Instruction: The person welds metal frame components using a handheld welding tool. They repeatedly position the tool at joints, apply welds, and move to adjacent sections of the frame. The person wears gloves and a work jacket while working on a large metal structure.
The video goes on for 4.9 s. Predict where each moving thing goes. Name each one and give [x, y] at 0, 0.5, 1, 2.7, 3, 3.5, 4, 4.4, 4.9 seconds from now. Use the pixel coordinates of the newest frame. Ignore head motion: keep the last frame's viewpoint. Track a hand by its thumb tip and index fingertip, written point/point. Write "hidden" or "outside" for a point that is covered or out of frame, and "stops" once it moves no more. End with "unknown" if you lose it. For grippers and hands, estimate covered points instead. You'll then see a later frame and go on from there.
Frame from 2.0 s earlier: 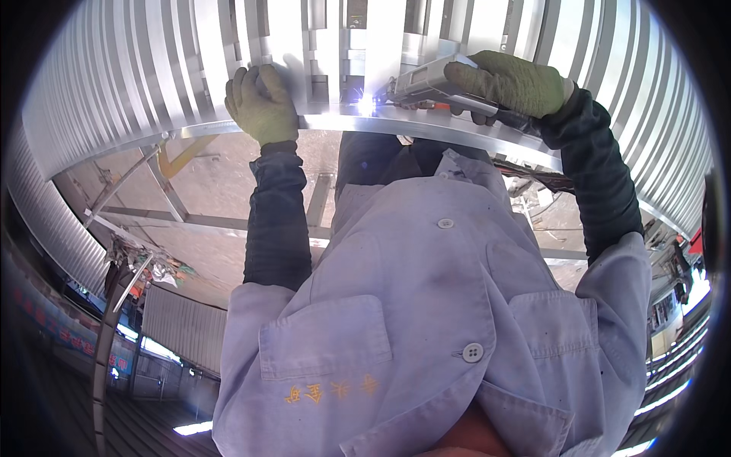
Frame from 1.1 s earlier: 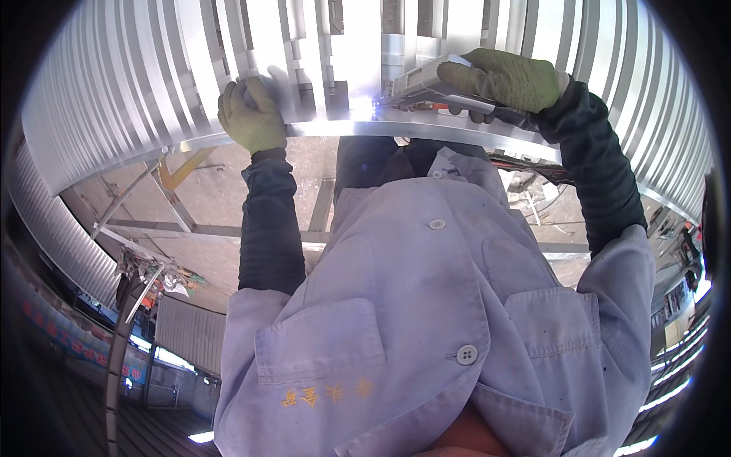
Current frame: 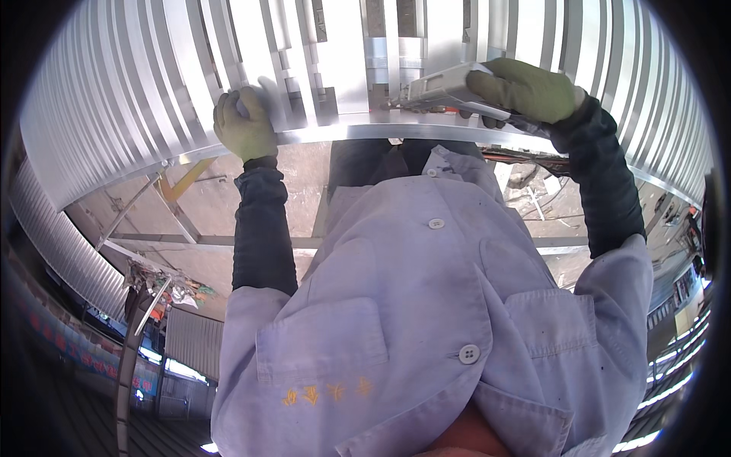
gray handheld laser welding gun: [455, 90] [503, 109] [507, 130] [488, 99] [467, 89] [458, 86] [456, 85] [459, 87] [466, 91]
left hand: [248, 91]/[239, 92] [414, 33]/[376, 2] [403, 31]/[366, 30] [403, 32]/[371, 32] [401, 32]/[373, 30] [404, 31]/[376, 22] [402, 29]/[375, 28] stops
right hand: [482, 93]/[474, 73] [523, 128]/[509, 108] [519, 142]/[505, 148] [494, 104]/[503, 109] [462, 87]/[486, 92] [471, 77]/[482, 85] [463, 77]/[475, 89] [476, 76]/[482, 84] [491, 100]/[489, 86]

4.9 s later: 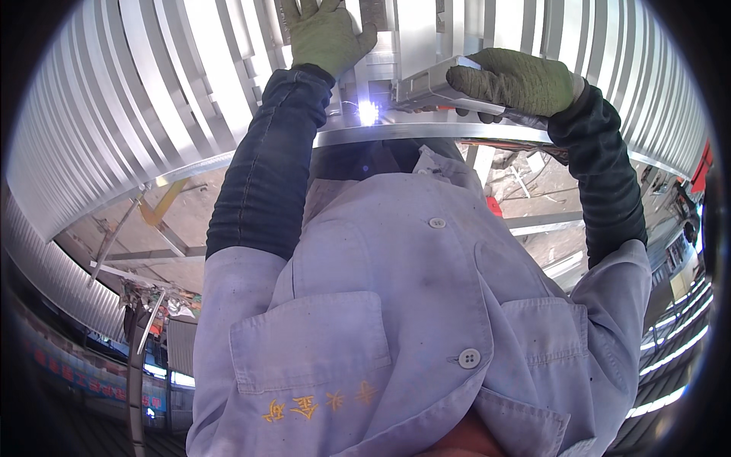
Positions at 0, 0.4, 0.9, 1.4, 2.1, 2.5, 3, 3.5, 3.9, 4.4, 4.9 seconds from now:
gray handheld laser welding gun: [441, 86] [471, 106] [370, 120] [249, 117] [252, 110] [252, 111] [254, 106] [235, 117] [239, 115] [238, 115] [234, 118]
left hand: [366, 25]/[337, 29] [371, 23]/outside [203, 110]/[201, 108] [199, 107]/[198, 107] [262, 155]/[241, 136] [253, 149]/[244, 137] [251, 149]/[241, 136] [175, 132]/[176, 130] [179, 125]/[179, 125] stops
right hand: [468, 95]/[465, 77] [495, 115]/[492, 103] [369, 137]/[406, 122] [214, 116]/[296, 115] [243, 121]/[285, 116] [256, 114]/[271, 121] [252, 117]/[281, 114] [210, 134]/[270, 110] [209, 112]/[276, 109] [208, 126]/[273, 107] [201, 131]/[271, 108]

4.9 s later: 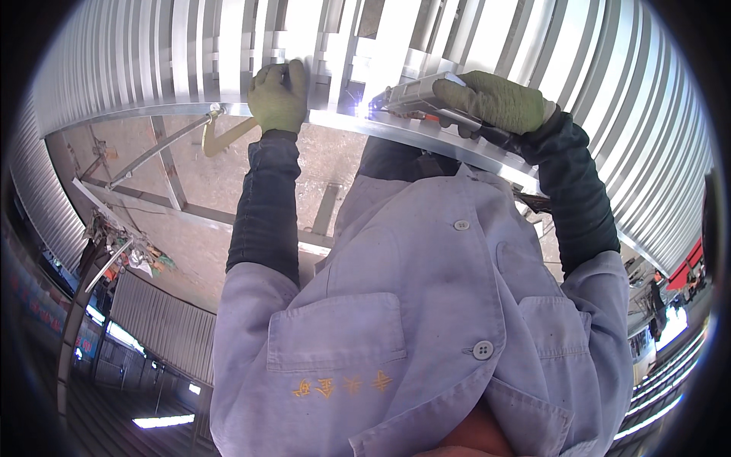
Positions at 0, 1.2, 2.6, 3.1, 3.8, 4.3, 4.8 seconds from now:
gray handheld laser welding gun: [429, 96] [462, 101] [508, 153] [509, 200] [497, 190] [496, 187] [499, 182]
left hand: [298, 63]/[288, 70] [296, 64]/[286, 71] [366, 47]/[354, 40] [443, 54]/[413, 30] [438, 50]/[403, 39] stops
right hand: [427, 90]/[442, 106] [462, 111]/[456, 111] [530, 195]/[496, 146] [511, 246]/[491, 195] [499, 230]/[477, 188] [494, 225]/[490, 178] [503, 222]/[493, 172]

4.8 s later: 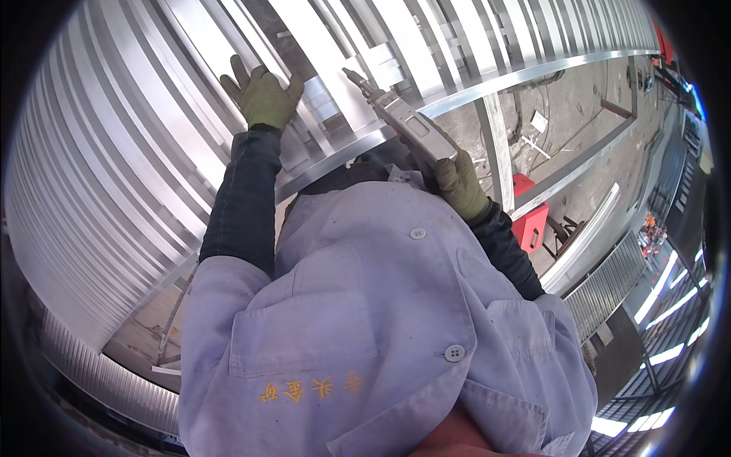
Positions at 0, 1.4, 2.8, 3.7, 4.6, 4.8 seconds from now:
gray handheld laser welding gun: [416, 130] [386, 68] [355, 102] [366, 98] [361, 144] [327, 159]
left hand: [298, 78]/[274, 95] [297, 80]/[276, 95] [297, 78]/[279, 90] [298, 80]/[275, 89] [207, 170]/[204, 165] [212, 188]/[210, 184]
right hand: [441, 161]/[412, 125] [396, 63]/[407, 70] [352, 103]/[384, 104] [365, 92]/[394, 94] [401, 155]/[368, 139] [358, 176]/[340, 157]

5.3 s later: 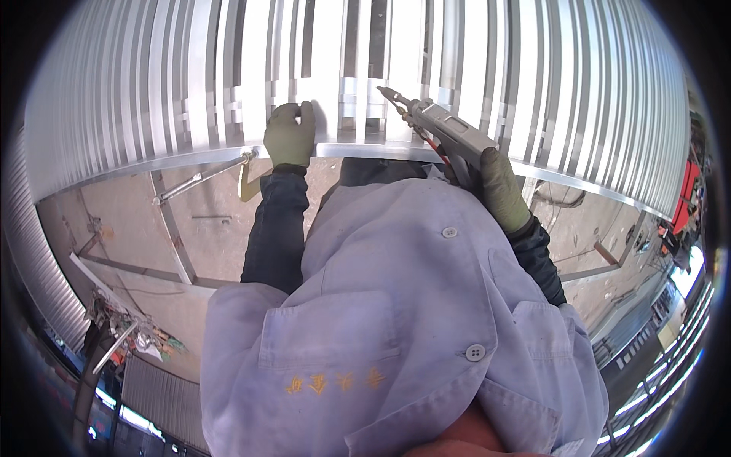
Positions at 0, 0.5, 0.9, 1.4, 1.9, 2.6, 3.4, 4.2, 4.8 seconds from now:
gray handheld laser welding gun: [453, 135] [429, 139] [401, 132] [389, 122] [408, 114] [388, 114] [362, 113] [349, 100] [356, 98]
left hand: [306, 103]/[301, 113] [309, 104]/[304, 118] [302, 185]/[306, 184] [230, 209]/[242, 202] [283, 84]/[281, 63] [329, 97]/[334, 45] unknown
right hand: [496, 146]/[448, 145] [468, 150]/[428, 134] [430, 148]/[404, 139] [418, 130]/[389, 128] [432, 111]/[413, 124] [409, 108]/[408, 93] [390, 132]/[360, 97] [341, 80]/[362, 109] [352, 78]/[369, 110]

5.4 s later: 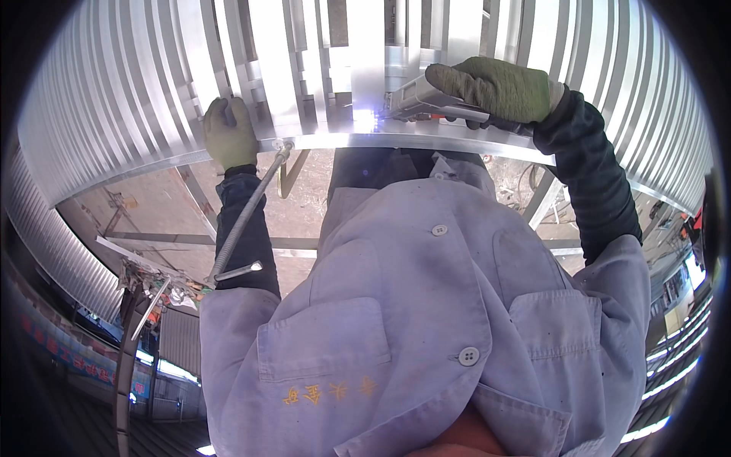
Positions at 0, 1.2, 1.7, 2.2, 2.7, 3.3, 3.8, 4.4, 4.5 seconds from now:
gray handheld laser welding gun: [428, 96] [449, 103] [494, 132] [503, 135] [526, 144] [517, 151] [515, 154] [509, 160] [508, 160]
left hand: [238, 100]/[225, 101] [237, 98]/[223, 99] [244, 116]/[241, 112] [313, 176]/[307, 188] [428, 44]/[399, 0] [417, 45]/[389, 11] [410, 44]/[384, 29] stops
right hand: [427, 85]/[437, 99] [460, 88]/[471, 100] [521, 141]/[517, 113] [515, 160]/[509, 131] [562, 160]/[516, 151] [555, 174]/[507, 151] [554, 175]/[506, 156] [539, 181]/[501, 161] [540, 181]/[500, 161]

